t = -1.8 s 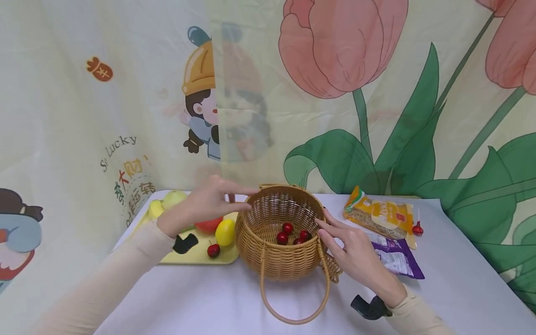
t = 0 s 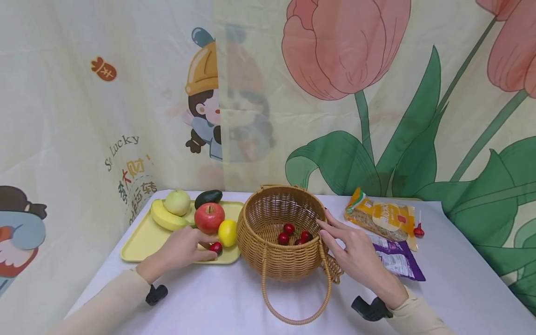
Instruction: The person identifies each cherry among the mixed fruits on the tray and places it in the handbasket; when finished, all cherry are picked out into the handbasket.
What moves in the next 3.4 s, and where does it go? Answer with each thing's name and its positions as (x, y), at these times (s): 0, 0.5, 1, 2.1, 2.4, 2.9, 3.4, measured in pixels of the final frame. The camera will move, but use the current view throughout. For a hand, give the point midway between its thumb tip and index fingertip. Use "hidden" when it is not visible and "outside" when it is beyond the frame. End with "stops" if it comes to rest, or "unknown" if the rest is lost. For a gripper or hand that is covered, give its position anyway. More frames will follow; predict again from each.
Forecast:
red cherry: (216, 248) (216, 248) (207, 248) (250, 191) (280, 197) (302, 209) (303, 216)
left hand: (217, 250) (216, 250) (207, 251) (249, 194) (278, 201) (301, 211) (303, 218)

